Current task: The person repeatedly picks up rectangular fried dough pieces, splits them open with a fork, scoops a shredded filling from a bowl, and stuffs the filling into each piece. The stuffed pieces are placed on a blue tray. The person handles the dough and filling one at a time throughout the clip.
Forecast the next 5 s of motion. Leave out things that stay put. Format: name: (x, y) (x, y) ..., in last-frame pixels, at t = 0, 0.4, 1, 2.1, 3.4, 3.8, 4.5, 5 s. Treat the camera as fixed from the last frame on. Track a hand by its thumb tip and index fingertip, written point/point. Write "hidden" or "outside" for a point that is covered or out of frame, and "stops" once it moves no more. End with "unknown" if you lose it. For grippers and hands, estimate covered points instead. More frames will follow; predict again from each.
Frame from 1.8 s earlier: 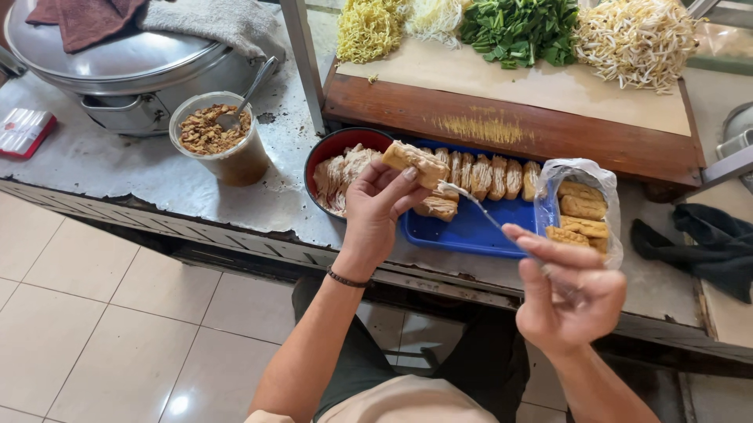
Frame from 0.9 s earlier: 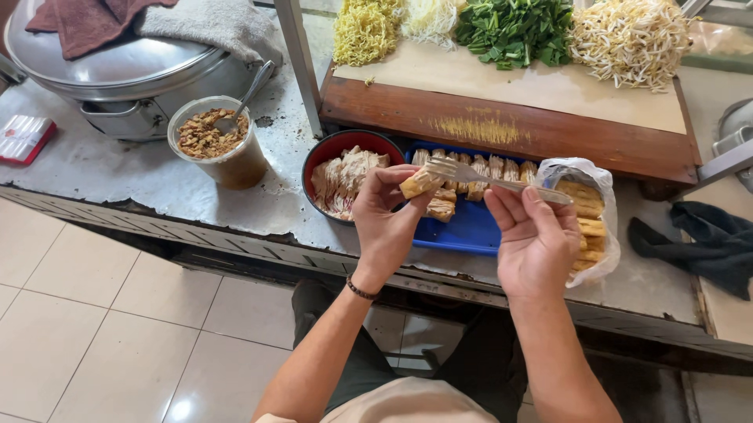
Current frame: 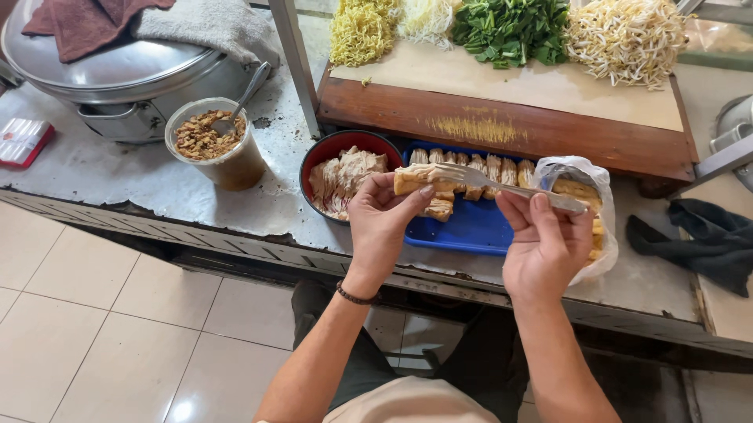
metal fork: (508, 188) (532, 190) (492, 256) (548, 213) (469, 238) (505, 231) (493, 235) (671, 211)
rectangular fried dough piece: (424, 181) (427, 184) (434, 197) (432, 209) (427, 220) (431, 226) stops
left hand: (429, 193)/(410, 183) (429, 195)/(415, 184) (423, 197)/(431, 194) (431, 221)/(416, 201) (415, 234)/(405, 223) (417, 236)/(406, 233) (417, 231)/(408, 231) (566, 220)/(551, 223)
right hand: (539, 200)/(550, 195) (563, 202)/(580, 202) (513, 295)/(532, 309) (573, 214)/(592, 222) (454, 235)/(467, 243) (507, 231)/(525, 237) (493, 233)/(507, 241) (690, 213)/(707, 219)

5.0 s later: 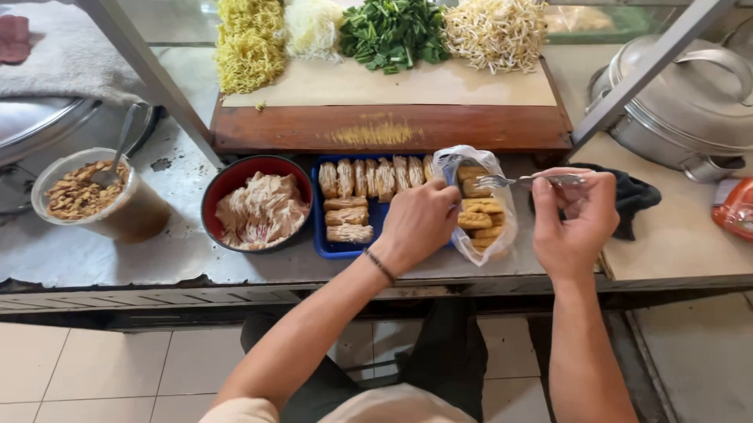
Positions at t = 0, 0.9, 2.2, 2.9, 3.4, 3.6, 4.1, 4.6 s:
metal fork: (529, 180) (578, 200) (358, 198) (342, 206) (328, 202) (327, 200) (328, 202) (329, 207)
rectangular fried dough piece: (476, 188) (488, 188) (332, 191) (311, 196) (305, 189) (313, 191) (313, 187) (312, 184)
left hand: (461, 203)/(451, 209) (478, 192)/(472, 186) (330, 202)/(327, 173) (304, 196)/(303, 173) (298, 190)/(298, 169) (305, 192)/(303, 171) (304, 188)/(300, 165) (304, 187)/(299, 164)
right hand: (543, 178)/(557, 181) (600, 199)/(617, 207) (360, 194)/(352, 190) (348, 206)/(339, 201) (335, 201)/(330, 201) (328, 202)/(327, 201) (333, 209)/(331, 208) (332, 210)/(331, 210)

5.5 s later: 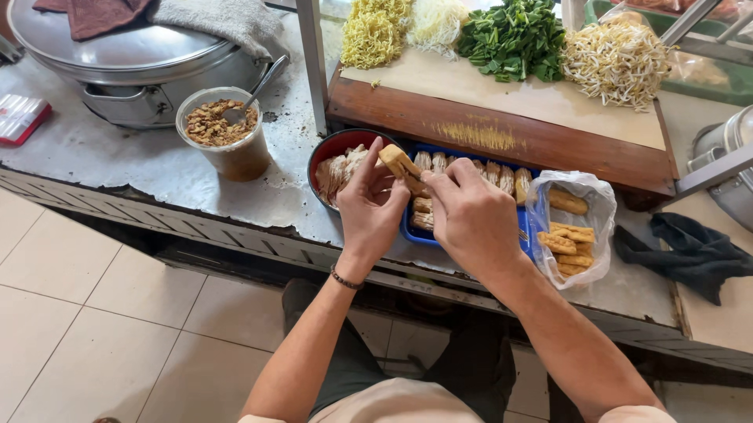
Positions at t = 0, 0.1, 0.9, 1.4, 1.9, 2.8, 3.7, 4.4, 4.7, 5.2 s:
metal fork: (421, 177) (416, 177) (375, 154) (342, 167) (364, 167) (418, 159) (415, 193) (475, 181) (454, 174) (460, 168)
rectangular fried dough piece: (402, 168) (397, 167) (304, 171) (298, 170) (301, 173) (368, 166) (382, 161) (381, 161) (385, 167) (380, 174)
left hand: (400, 183)/(377, 138) (402, 178)/(374, 137) (307, 171)/(277, 147) (301, 170)/(273, 153) (303, 172)/(275, 152) (374, 174)/(353, 151) (371, 166)/(370, 155) (388, 175)/(372, 149) (393, 181)/(371, 152) (382, 186)/(365, 159)
right hand: (432, 184)/(427, 180) (427, 185)/(421, 180) (382, 152)/(397, 148) (334, 166)/(330, 164) (372, 162)/(369, 157) (438, 164)/(438, 159) (420, 212)/(420, 214) (509, 195)/(520, 195) (480, 177)/(482, 175) (477, 164)/(488, 161)

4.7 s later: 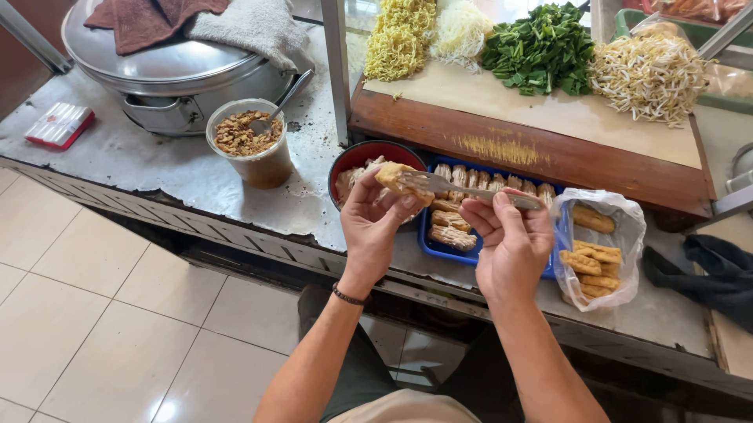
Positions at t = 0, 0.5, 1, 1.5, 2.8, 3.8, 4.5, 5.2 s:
metal fork: (473, 192) (479, 187) (469, 163) (406, 230) (387, 221) (426, 189) (448, 192) (450, 182)
rectangular fried dough piece: (404, 183) (398, 190) (398, 206) (375, 187) (329, 183) (365, 185) (374, 185) (388, 179)
left hand: (411, 197)/(390, 168) (400, 202)/(384, 174) (398, 214)/(394, 191) (370, 191)/(373, 183) (331, 189)/(320, 176) (370, 196)/(358, 175) (376, 195)/(362, 172) (382, 188)/(388, 174)
right hand: (501, 196)/(503, 194) (498, 184)/(508, 181) (486, 159)/(489, 152) (420, 262)/(411, 265) (390, 225)/(391, 222) (455, 190)/(460, 187) (487, 193)/(492, 190) (485, 195)/(491, 189)

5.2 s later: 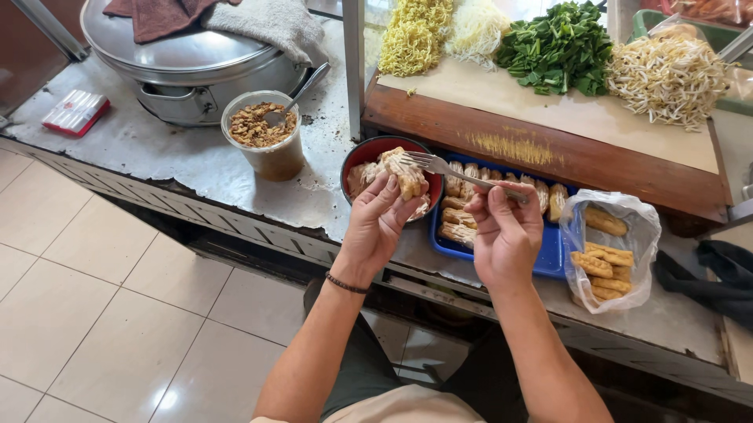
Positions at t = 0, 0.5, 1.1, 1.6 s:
metal fork: (465, 177) (463, 174) (558, 202) (575, 250)
rectangular fried dough piece: (402, 173) (412, 174) (437, 189) (486, 240)
left hand: (396, 181)/(403, 167) (415, 183)/(399, 163) (439, 198)/(424, 174) (482, 249)/(475, 231)
right hand: (500, 192)/(506, 186) (494, 184)/(498, 183) (587, 213)/(599, 212) (606, 260)/(619, 262)

